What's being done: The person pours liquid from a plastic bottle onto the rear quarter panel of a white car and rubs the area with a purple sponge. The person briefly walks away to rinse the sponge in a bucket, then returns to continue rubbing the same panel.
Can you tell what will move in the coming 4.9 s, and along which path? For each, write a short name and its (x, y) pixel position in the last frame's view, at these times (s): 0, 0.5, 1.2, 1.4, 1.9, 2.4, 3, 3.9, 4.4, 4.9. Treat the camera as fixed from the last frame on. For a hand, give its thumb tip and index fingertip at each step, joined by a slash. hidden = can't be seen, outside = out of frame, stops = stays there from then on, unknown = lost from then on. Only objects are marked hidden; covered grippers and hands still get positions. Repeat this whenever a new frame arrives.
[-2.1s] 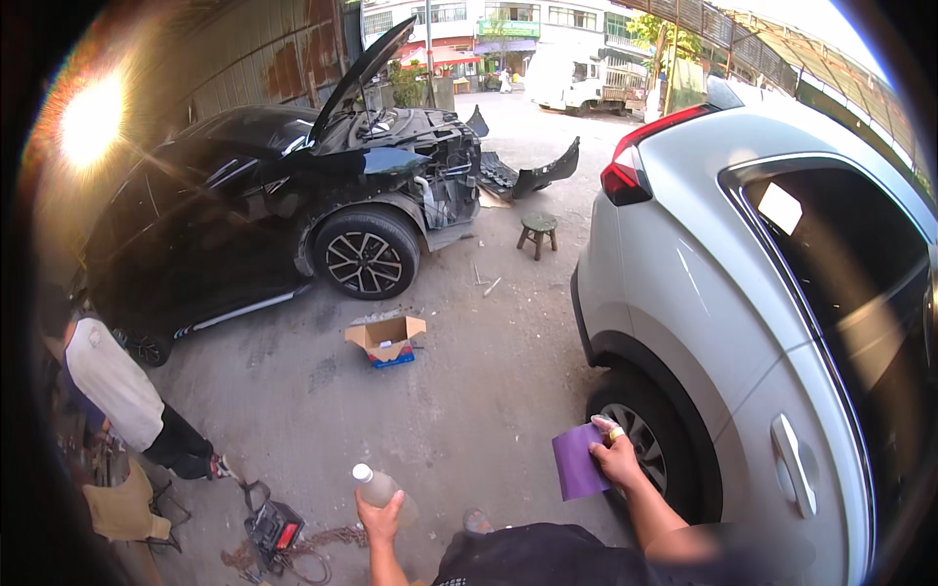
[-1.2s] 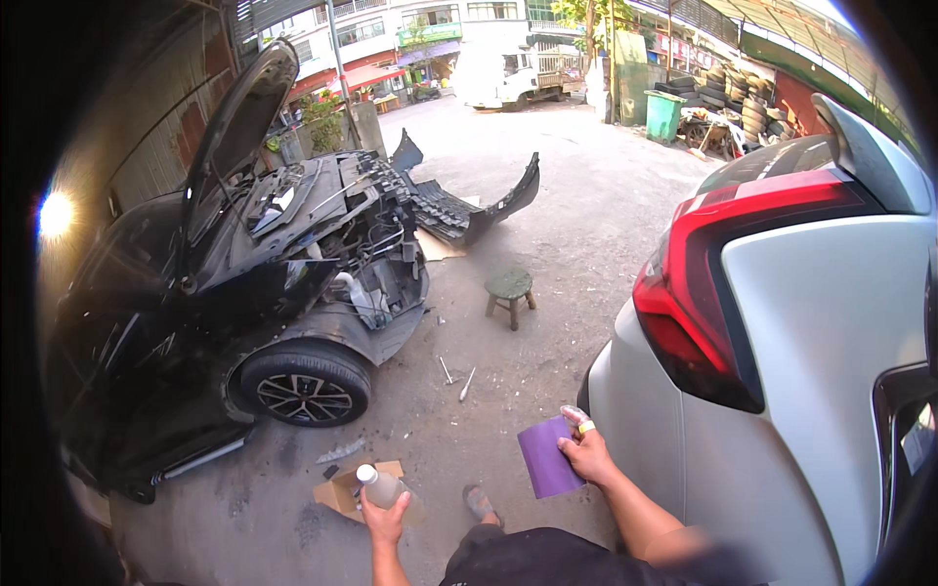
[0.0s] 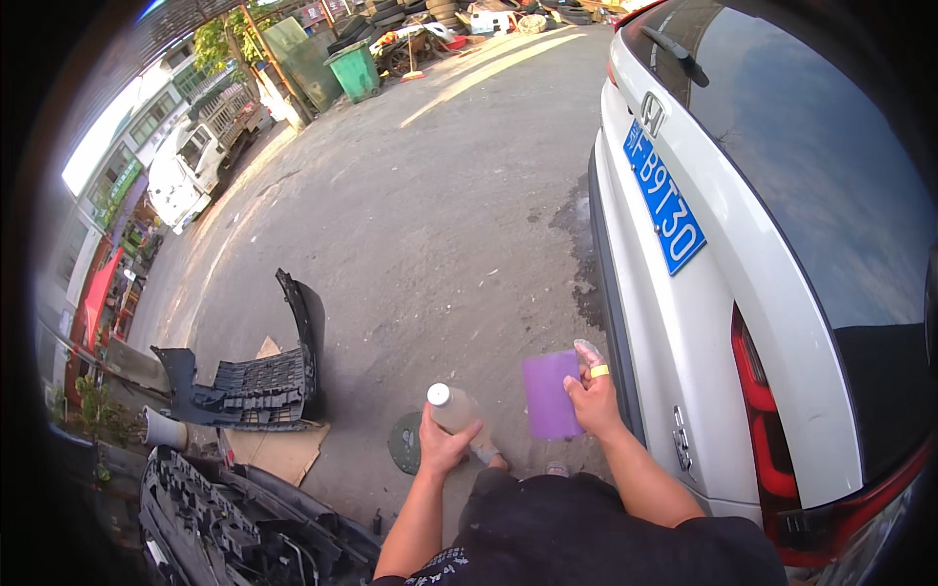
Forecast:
translucent plastic bottle with white cap: (457, 415) (400, 259) (434, 139) (452, 117) (478, 79) (515, 58) (568, 45) (649, 55) (674, 74) (705, 79)
purple sanding sponge sheet: (554, 396) (484, 244) (484, 122) (479, 104) (495, 73) (529, 53) (577, 43) (650, 63) (687, 60) (712, 62)
left hand: (479, 423)/(451, 398) (413, 269)/(402, 252) (441, 143)/(436, 136) (454, 121)/(458, 111) (476, 80)/(487, 78) (513, 59)/(521, 59) (562, 44)/(575, 47) (643, 53)/(658, 60) (671, 74)/(685, 82) (702, 82)/(698, 90)
right hand: (565, 382)/(575, 347) (499, 231)/(515, 208) (493, 117)/(499, 106) (488, 99)/(492, 90) (499, 65)/(508, 60) (538, 49)/(540, 46) (587, 41)/(592, 40) (648, 60)/(657, 66) (687, 62)/(697, 62) (710, 68)/(721, 59)

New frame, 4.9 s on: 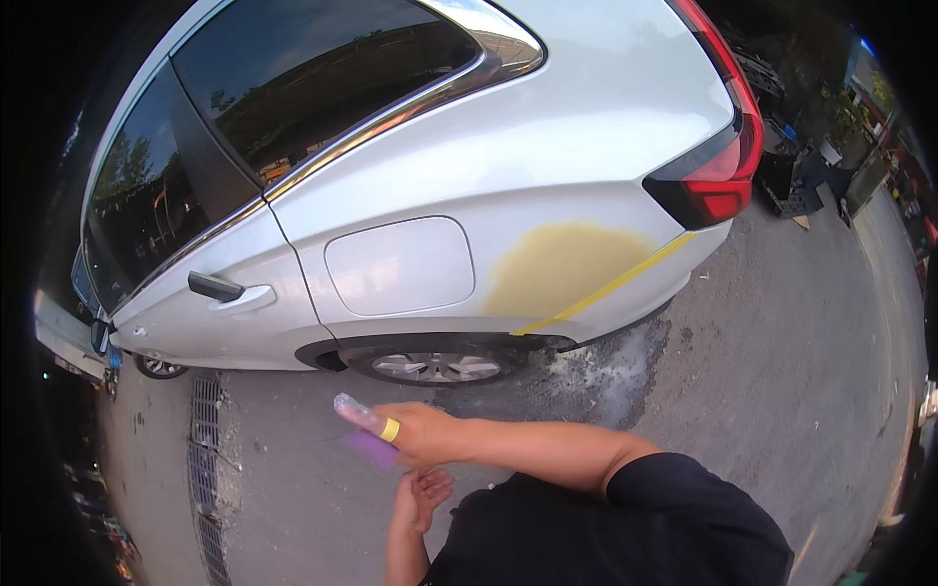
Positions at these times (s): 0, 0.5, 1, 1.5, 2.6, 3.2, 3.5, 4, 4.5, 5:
translucent plastic bottle with white cap: (419, 443) (333, 372) (368, 178) (488, 129) (497, 128) stops
purple sanding sponge sheet: (374, 447) (350, 365) (563, 369) (551, 280) (524, 278) (616, 257) (563, 278) (584, 269) (577, 254) (580, 248)
left hand: (422, 465)/(437, 459) (305, 379)/(327, 355) (387, 209)/(376, 137) (488, 167)/(514, 85) (502, 158)/(517, 70) (506, 167)/(520, 70) (502, 156)/(508, 59) (502, 156)/(509, 61) (502, 157)/(510, 60) (508, 152)/(525, 60)
right hand: (388, 447)/(338, 414) (341, 368)/(338, 318) (549, 361)/(593, 352) (519, 279)/(570, 272) (490, 241)/(552, 239) (571, 235)/(625, 240) (524, 263)/(576, 252) (538, 259)/(585, 243) (525, 255)/(562, 227) (527, 244)/(568, 216)

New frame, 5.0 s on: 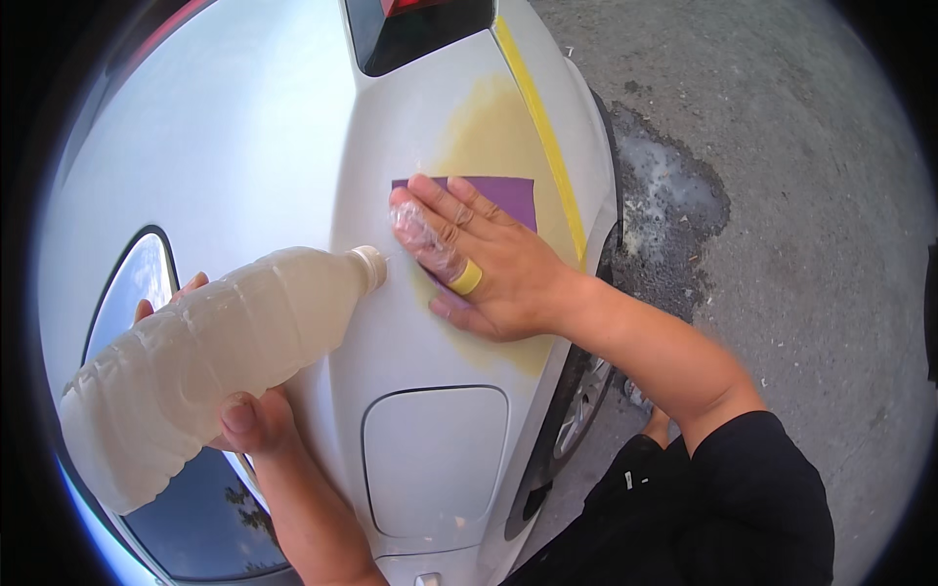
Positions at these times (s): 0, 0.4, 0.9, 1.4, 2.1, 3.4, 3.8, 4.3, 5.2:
translucent plastic bottle with white cap: (217, 363) (217, 375) (217, 382) (223, 378) (220, 372) (233, 370) (237, 365) (236, 364) (241, 376)
purple sanding sponge sheet: (469, 223) (467, 218) (464, 278) (486, 320) (516, 214) (494, 145) stops
left hand: (227, 393)/(138, 306) (220, 414)/(146, 316) (212, 424)/(146, 319) (206, 424)/(147, 317) (217, 421)/(142, 323) (252, 427)/(162, 338) (250, 431)/(162, 343) (252, 428)/(157, 346) (270, 444)/(162, 346)
right hand: (443, 306)/(402, 237) (447, 303)/(403, 236) (463, 358)/(406, 316) (490, 387)/(439, 361) (483, 286)/(467, 214) (435, 183)/(470, 110) (433, 190)/(469, 117) (417, 178)/(454, 102) (466, 130)/(505, 101)

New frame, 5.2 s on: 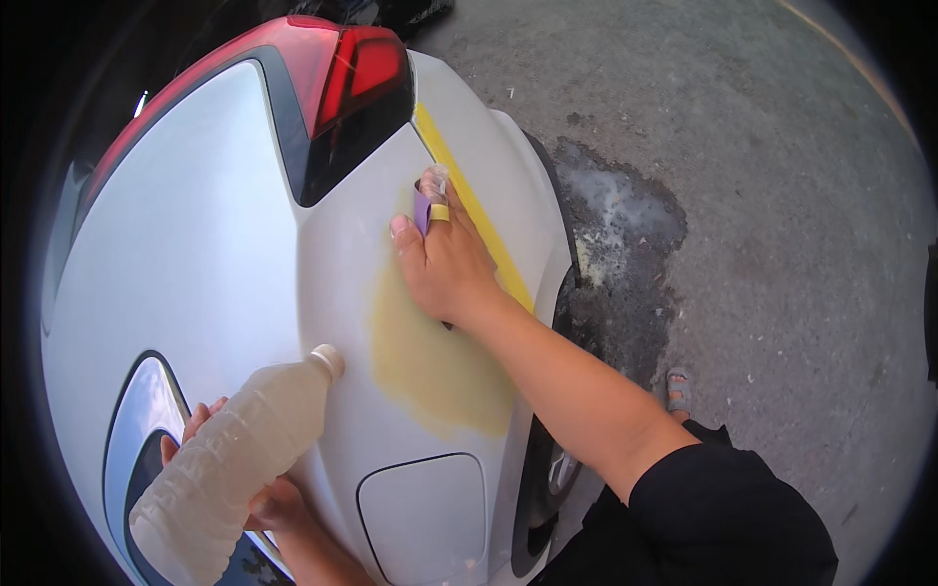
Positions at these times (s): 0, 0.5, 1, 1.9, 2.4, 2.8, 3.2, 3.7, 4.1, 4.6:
translucent plastic bottle with white cap: (234, 454) (235, 448) (234, 447) (230, 448) (226, 451) (231, 444) (229, 447) (227, 441) (224, 439) (223, 435)
purple sanding sponge sheet: (431, 223) (445, 226) (442, 214) (432, 240) (418, 338) (411, 311) (424, 259) (440, 292) (462, 281) (442, 371)
left hand: (265, 508)/(164, 429) (252, 503)/(166, 421) (263, 503)/(157, 429) (256, 490)/(160, 430) (243, 493)/(158, 437) (250, 490)/(156, 430) (246, 493)/(149, 431) (241, 490)/(149, 426) (235, 494)/(147, 426) (218, 494)/(145, 423)
right hand: (399, 214)/(435, 175) (411, 233)/(441, 191) (377, 194)/(422, 148) (379, 284)/(383, 201) (402, 389)/(362, 332) (399, 378)/(362, 313) (402, 336)/(376, 263) (416, 369)/(393, 301) (435, 353)/(421, 278) (446, 436)/(394, 400)

